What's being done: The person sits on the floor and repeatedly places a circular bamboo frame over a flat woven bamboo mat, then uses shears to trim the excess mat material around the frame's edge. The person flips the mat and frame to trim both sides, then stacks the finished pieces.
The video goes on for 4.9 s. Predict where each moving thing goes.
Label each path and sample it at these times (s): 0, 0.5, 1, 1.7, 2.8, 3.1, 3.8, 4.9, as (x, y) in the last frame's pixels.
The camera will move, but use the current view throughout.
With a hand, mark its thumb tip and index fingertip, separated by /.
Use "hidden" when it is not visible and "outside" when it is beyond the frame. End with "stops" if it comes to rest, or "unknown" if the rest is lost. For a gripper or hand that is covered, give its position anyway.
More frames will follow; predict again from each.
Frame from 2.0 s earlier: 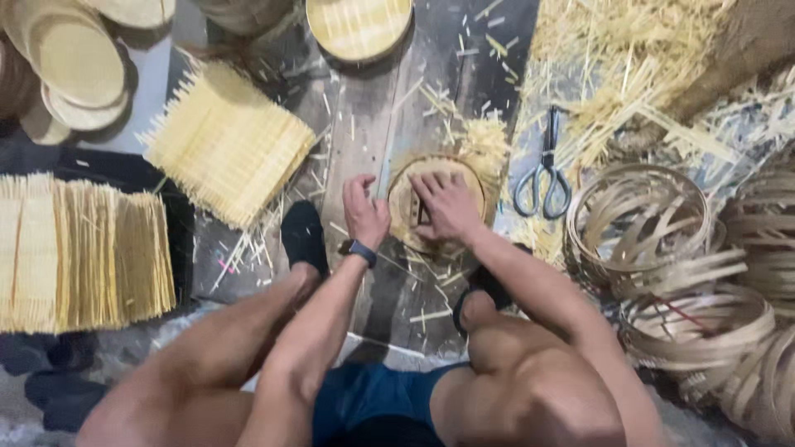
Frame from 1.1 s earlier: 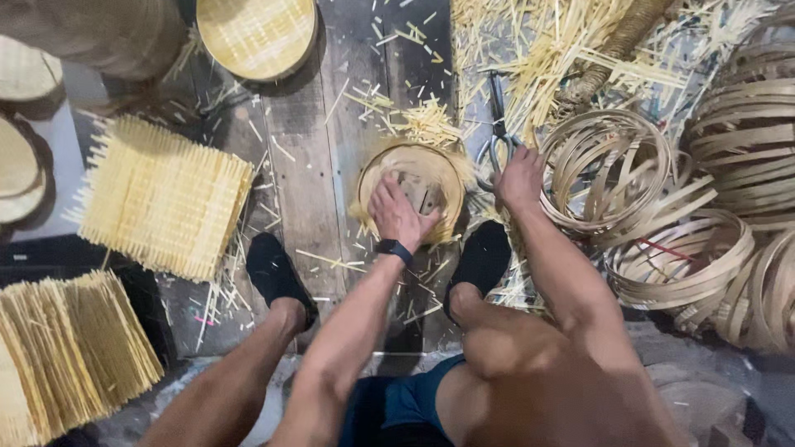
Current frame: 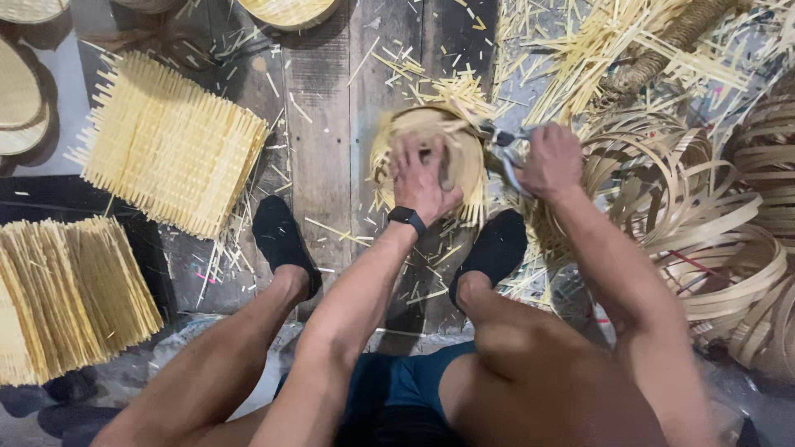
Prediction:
large metal shears: (499, 140) (490, 128) (486, 131) (488, 121) (492, 137) (484, 136) (486, 130) (502, 145)
round wooden mold with handle: (432, 159) (437, 164) (426, 161) (431, 169) (421, 172) (420, 171) (420, 166) (418, 175)
round woven bamboo tray: (430, 161) (433, 165) (424, 163) (431, 170) (421, 173) (420, 172) (420, 167) (418, 176)
left hand: (459, 191)/(441, 131) (445, 203)/(456, 145) (460, 162)/(422, 135) (448, 199)/(449, 152) (442, 209)/(450, 151) (443, 204)/(445, 146) (451, 194)/(439, 140) (426, 218)/(448, 188)
right hand: (511, 157)/(539, 137) (509, 151)/(532, 135) (506, 146)/(524, 131) (497, 147)/(524, 121) (515, 145)/(533, 135) (511, 138)/(523, 134) (500, 141)/(525, 123) (510, 138)/(517, 134)

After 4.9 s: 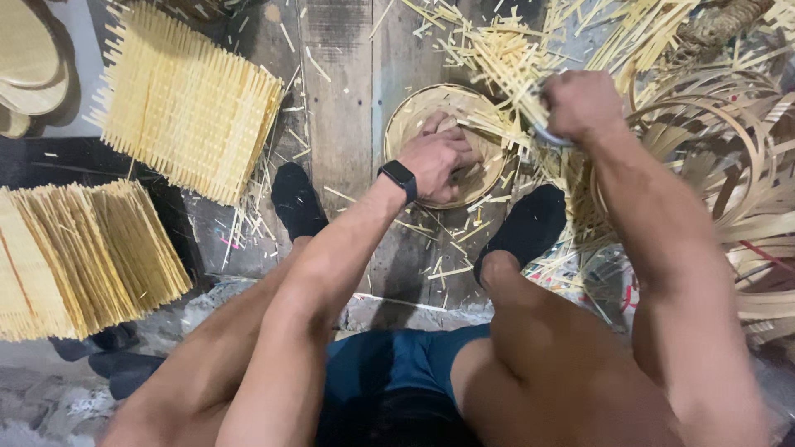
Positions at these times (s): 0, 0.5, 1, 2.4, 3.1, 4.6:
large metal shears: (543, 112) (665, 171) (609, 89) (596, 62) stops
round wooden mold with handle: (445, 145) (437, 114) (445, 130) (461, 158) (465, 135) (548, 175)
round woven bamboo tray: (445, 147) (438, 113) (448, 128) (467, 153) (466, 139) (410, 112)
left hand: (450, 193)/(476, 161) (468, 126)/(431, 80) (477, 144)/(436, 103) (433, 101)/(428, 95) (414, 163)/(420, 159) (419, 98)/(393, 75)
right hand: (553, 103)/(562, 99) (637, 180)/(649, 178) (605, 82)/(611, 84) (516, 163)/(524, 162) (510, 174)/(505, 178) (587, 176)/(565, 156)

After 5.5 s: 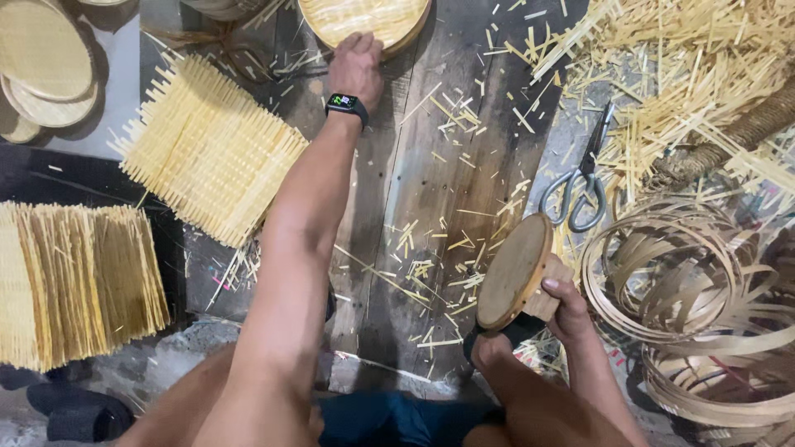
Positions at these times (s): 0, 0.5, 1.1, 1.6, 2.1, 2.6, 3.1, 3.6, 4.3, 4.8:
round wooden mold with handle: (519, 273) (501, 242) (460, 202) (460, 202) hidden hidden hidden hidden hidden hidden
round woven bamboo tray: (364, 12) (376, 33) stops
square woven bamboo mat: (211, 149) (211, 149) (213, 140) (331, 145) (468, 212) (461, 202) (474, 208) stops
bunch of bamboo hoops: (662, 273) (662, 273) (662, 273) (662, 273) (662, 273) (662, 273) (662, 273) (793, 243) (763, 229) (783, 270)
left hand: (376, 52)/(379, 41) (451, 187)/(457, 192) (274, 188)/(242, 157) (365, 213)/(367, 186) (408, 215)/(393, 193) (393, 207)/(379, 194) (376, 177)/(344, 157) (364, 178)/(337, 160) (367, 178)/(340, 159) (411, 188)/(388, 163)
right hand: (549, 282)/(532, 253) (548, 247)/(526, 221) (515, 245)/(498, 252) (546, 240)/(519, 235) (508, 233)/(519, 225) (619, 248)/(638, 242) (763, 304)/outside outside (735, 265)/(749, 261) outside

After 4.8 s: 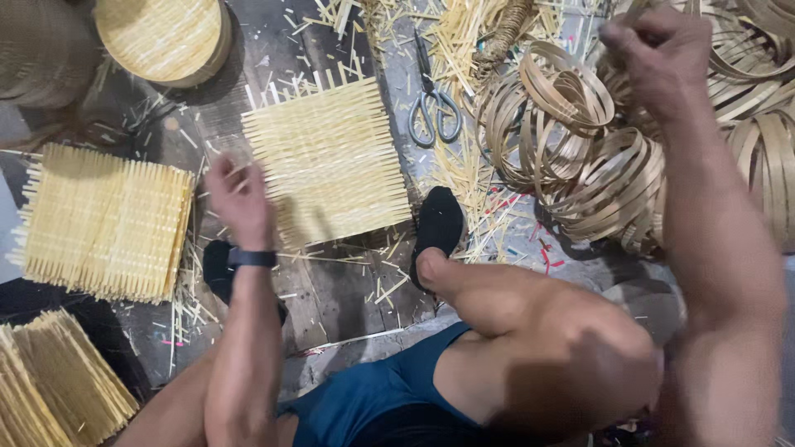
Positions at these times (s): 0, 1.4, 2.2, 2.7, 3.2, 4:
single bamboo hoop: hidden (288, 126) (351, 200) (342, 192) (333, 164) (339, 163)
left hand: (263, 165)/(234, 153) (190, 130)/(221, 129) (273, 138)/(295, 163) (262, 139)/(265, 167) (274, 172)/(271, 171) (288, 181)/(280, 174)
right hand: (600, 40)/(606, 44) (346, 202)/(342, 190) (343, 141)/(350, 124) (389, 121)/(389, 149) (384, 142)/(386, 129) (388, 138)/(390, 132)

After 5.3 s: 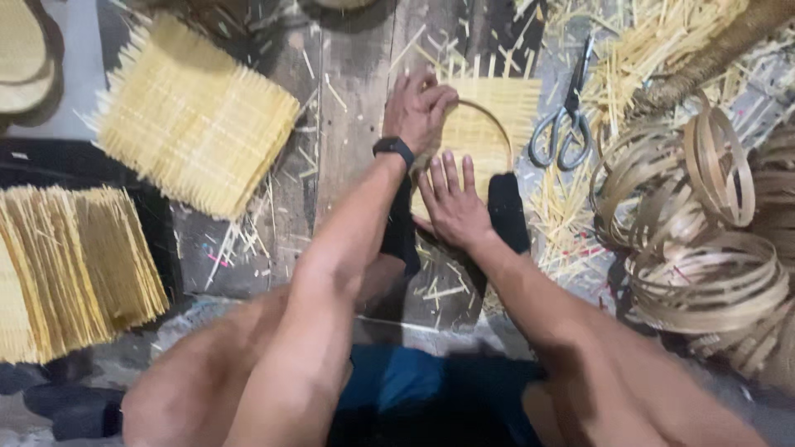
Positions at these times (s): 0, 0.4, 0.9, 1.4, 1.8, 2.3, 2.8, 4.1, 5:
square woven bamboo mat: (470, 143) (469, 148) (447, 164) (452, 168) (445, 168) (449, 173) (444, 178) (484, 197) (471, 184)
single bamboo hoop: (462, 159) (461, 161) (449, 162) (454, 165) (447, 165) (450, 166) (445, 170) (479, 186) (465, 183)
left hand: (449, 98)/(449, 94) (451, 99)/(448, 99) (453, 91)/(448, 95) (452, 93)/(449, 96) (454, 93)/(438, 109) (440, 94)/(421, 76) (401, 128)/(396, 137) (455, 214)/(459, 213) (390, 174)/(392, 154)
right hand: (414, 219)/(421, 171) (415, 218)/(416, 175) (479, 96)/(476, 102) (468, 95)/(478, 110) (487, 101)/(486, 123) (447, 84)/(453, 104) (403, 116)/(433, 114) (593, 206)/(609, 184) (441, 203)/(470, 142)

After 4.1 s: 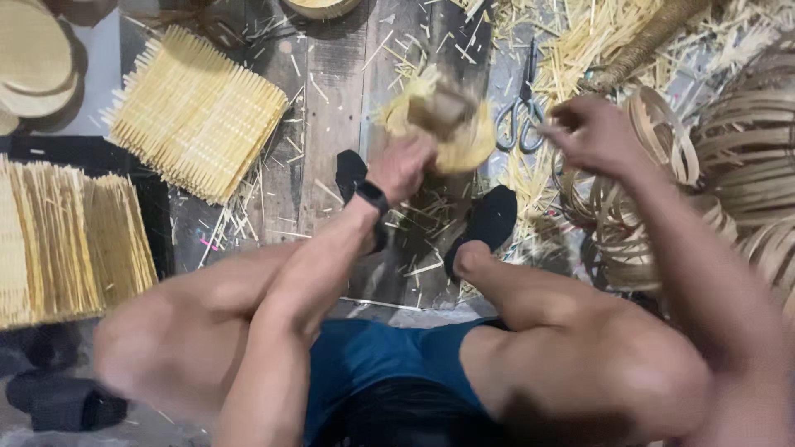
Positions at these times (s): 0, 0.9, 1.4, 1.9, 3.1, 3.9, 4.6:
large metal shears: (523, 102) (523, 102) (525, 100) (522, 156) (489, 126) (481, 125) (474, 118)
round wooden mold with handle: (440, 118) (433, 135) (432, 139) (426, 128) stops
square woven bamboo mat: (441, 128) (436, 140) (433, 139) (429, 130) stops
single bamboo hoop: (441, 130) (434, 140) (432, 141) (426, 129) stops
left hand: (424, 160)/(426, 156) (365, 128)/(365, 110) (428, 164)/(427, 113) (446, 162)/(418, 100) (449, 153)/(435, 108) (449, 161)/(449, 115) (453, 148)/(410, 109)
right hand: (537, 131)/(551, 116) (415, 161)/(435, 102) (511, 139)/(539, 121) (509, 170)/(524, 171) (507, 134)/(520, 126) (498, 134)/(515, 126) (487, 136)/(511, 124)

